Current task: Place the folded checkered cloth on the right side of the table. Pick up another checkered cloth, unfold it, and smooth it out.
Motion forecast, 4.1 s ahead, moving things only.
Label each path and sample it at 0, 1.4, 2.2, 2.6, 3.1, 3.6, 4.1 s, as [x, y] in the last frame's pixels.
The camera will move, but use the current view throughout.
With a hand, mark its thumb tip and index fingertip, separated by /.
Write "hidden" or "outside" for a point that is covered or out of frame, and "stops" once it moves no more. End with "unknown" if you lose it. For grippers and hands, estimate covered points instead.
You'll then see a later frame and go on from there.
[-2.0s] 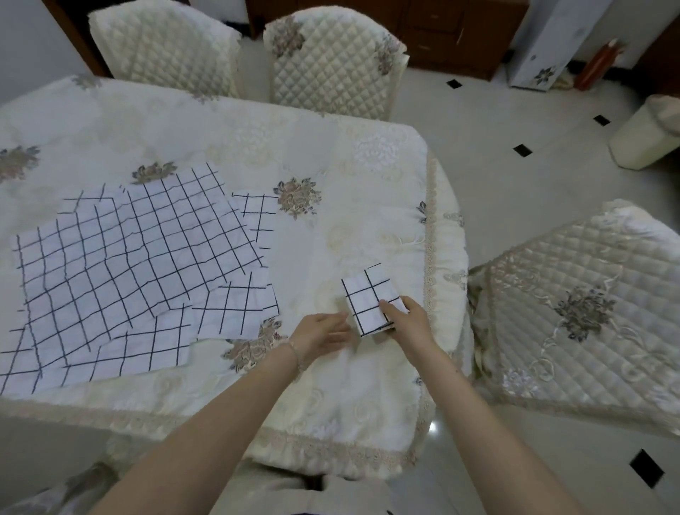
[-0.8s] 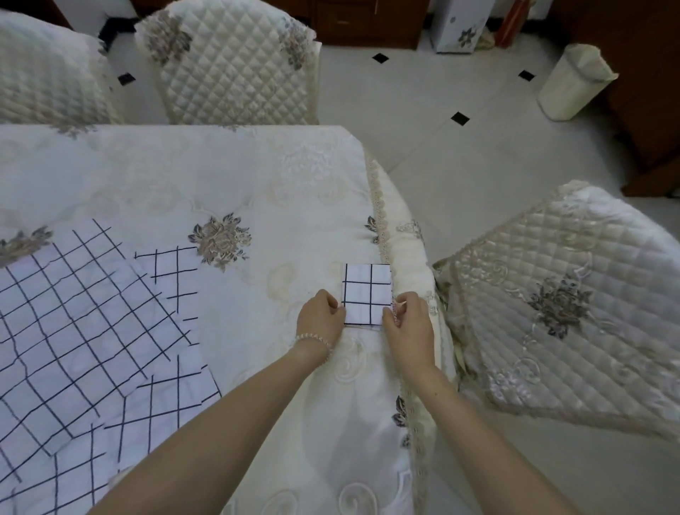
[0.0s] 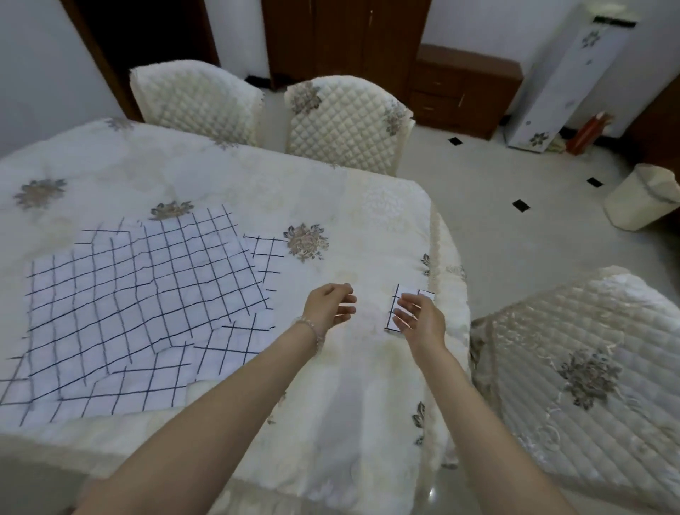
white checkered cloth: [143, 297] [174, 300] [287, 279] [297, 254] [315, 322] [301, 376] [298, 378]
left hand: [350, 286]/[352, 292] [197, 333]/[196, 306] [250, 257]/[252, 248] [192, 198]/[207, 206] [208, 265]/[197, 274] [214, 286]/[202, 291] [220, 290]/[206, 272]
right hand: [413, 298]/[402, 299] [212, 323]/[210, 300] [328, 295]/[356, 252] [354, 284]/[361, 284] [392, 271]/[405, 271] [359, 298]/[367, 300] [346, 283]/[360, 275]

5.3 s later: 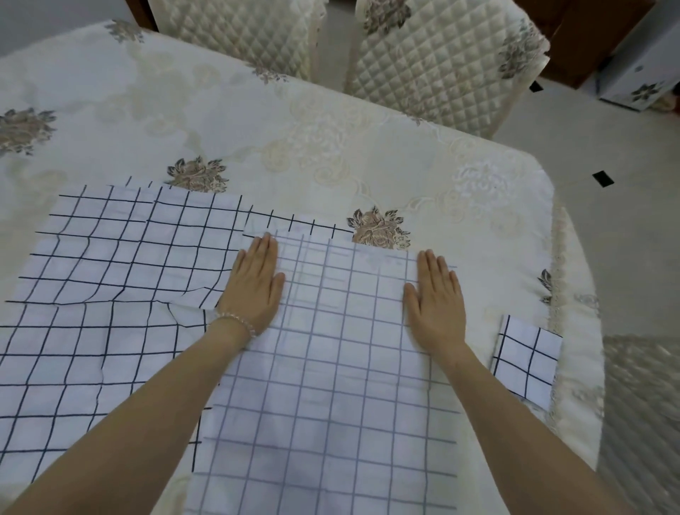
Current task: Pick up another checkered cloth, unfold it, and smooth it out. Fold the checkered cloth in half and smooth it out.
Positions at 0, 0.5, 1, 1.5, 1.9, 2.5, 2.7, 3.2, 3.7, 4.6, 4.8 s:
white checkered cloth: [338, 372] [336, 378] [337, 387] [340, 390] [340, 397] [339, 406] [338, 411] [343, 440] [340, 433] [356, 472] [356, 452]
left hand: [280, 272]/[271, 239] [335, 338]/[331, 302] [285, 338]/[278, 300] [283, 436]/[278, 387] [283, 464]/[273, 412] outside/[263, 466] outside/[274, 483] outside outside [243, 497]/[208, 467] [240, 440]/[220, 414]
right hand: [411, 283]/[425, 254] [337, 331]/[348, 298] [412, 347]/[426, 315] [385, 422]/[399, 382] [396, 462]/[413, 418] outside/[417, 467] outside/[418, 468] outside outside [486, 510]/[487, 494] [486, 482]/[483, 469]

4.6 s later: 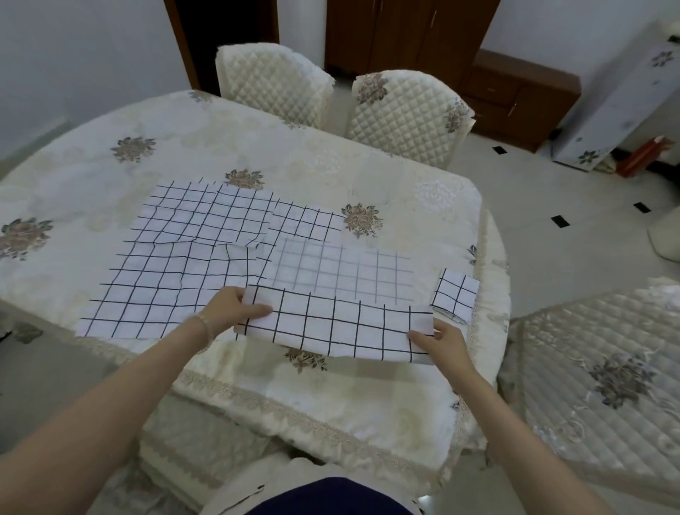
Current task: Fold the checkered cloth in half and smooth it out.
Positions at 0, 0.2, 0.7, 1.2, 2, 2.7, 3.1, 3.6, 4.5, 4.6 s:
left hand: [278, 309]/[256, 308] [274, 295]/[260, 293] [273, 268]/[263, 276] [282, 258]/[274, 264] [282, 264]/[284, 253] [313, 273]/[310, 254] [297, 273]/[295, 252] [298, 273]/[296, 253] [365, 309]/[362, 291] [358, 311]/[355, 290]
right hand: [410, 334]/[411, 325] [413, 326]/[412, 322] [410, 286]/[409, 291] [404, 281]/[410, 285] [402, 292]/[398, 270] [398, 285]/[395, 269] [396, 281]/[396, 265] [320, 277]/[328, 261] [381, 284]/[389, 267] [380, 284]/[389, 267]

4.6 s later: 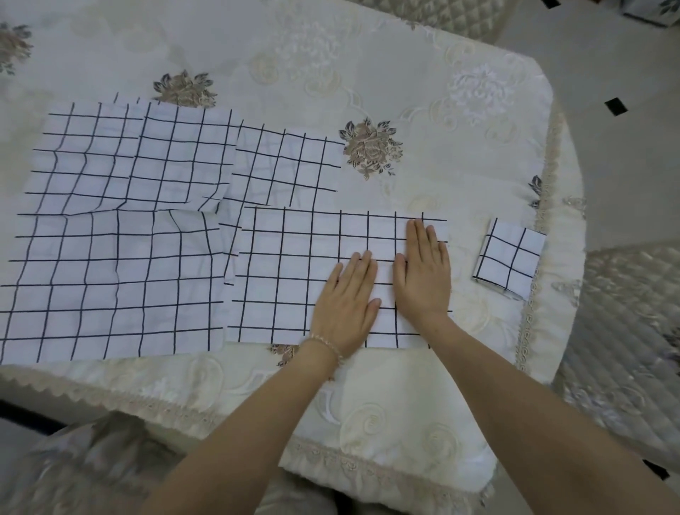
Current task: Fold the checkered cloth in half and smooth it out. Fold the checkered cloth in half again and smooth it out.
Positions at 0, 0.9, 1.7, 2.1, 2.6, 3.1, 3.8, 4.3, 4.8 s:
white checkered cloth: [340, 278] [338, 281] [339, 279] [342, 281] [339, 279] [341, 282] [376, 312] [418, 304] [406, 303]
left hand: [373, 297]/[367, 263] [270, 303]/[264, 266] [272, 303]/[264, 266] [272, 303]/[263, 266] [252, 326]/[224, 311] [250, 322]/[247, 321] [347, 327]/[350, 307] [414, 338]/[416, 310] [390, 252]/[385, 209]
right hand: [404, 254]/[414, 224] [356, 262]/[372, 224] [397, 306]/[408, 272] [403, 307]/[418, 273] [401, 307]/[416, 273] [402, 309]/[417, 274] [408, 314]/[401, 293] [459, 314]/[457, 305] [457, 315]/[453, 306]

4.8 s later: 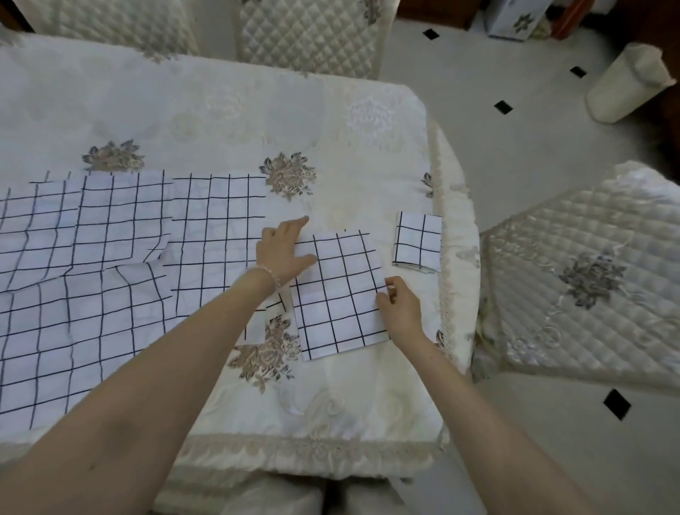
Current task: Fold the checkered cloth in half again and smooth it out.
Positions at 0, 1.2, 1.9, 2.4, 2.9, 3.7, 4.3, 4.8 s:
white checkered cloth: [340, 294] [333, 291] [335, 292] [338, 290] [335, 293] [351, 337] [354, 338] [354, 344]
left hand: [315, 255]/[306, 221] [341, 295]/[339, 271] [296, 270]/[287, 243] [295, 270]/[288, 243] [298, 263]/[292, 239] [275, 312]/[269, 302] [293, 363]/[273, 353] [294, 370]/[288, 365]
right hand: [384, 294]/[379, 288] [382, 292]/[382, 276] [383, 289]/[384, 273] [313, 288]/[329, 263] [355, 310]/[375, 284] [382, 332]/[365, 299] [357, 350]/[367, 317] [369, 346]/[371, 312]

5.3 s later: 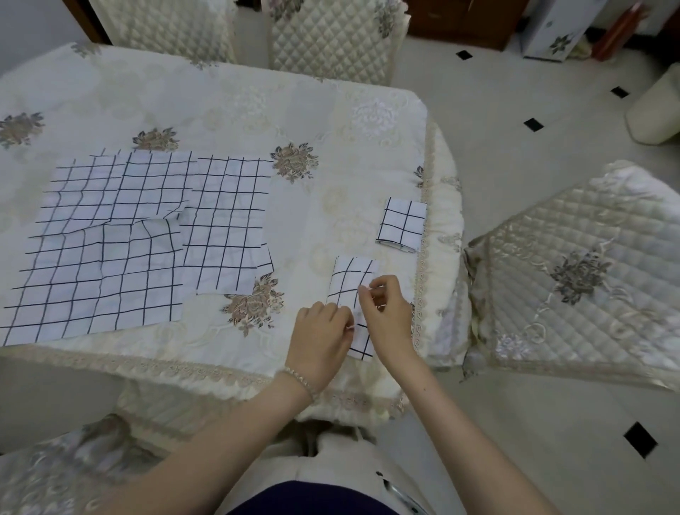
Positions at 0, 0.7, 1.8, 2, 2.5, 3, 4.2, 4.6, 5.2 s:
left hand: [348, 328]/[344, 330] [311, 344]/[329, 317] [324, 326]/[336, 297] [323, 326]/[336, 296] [326, 327]/[339, 280] [324, 331]/[337, 281] [304, 354]/[315, 346] [292, 356]/[307, 355] [316, 335]/[312, 341]
right hand: [362, 287]/[369, 288] [380, 321]/[382, 316] [344, 307]/[358, 281] [349, 310]/[363, 285] [349, 310]/[364, 284] [349, 312]/[364, 284] [361, 322]/[369, 292] [358, 340]/[364, 308] [354, 363]/[355, 330]

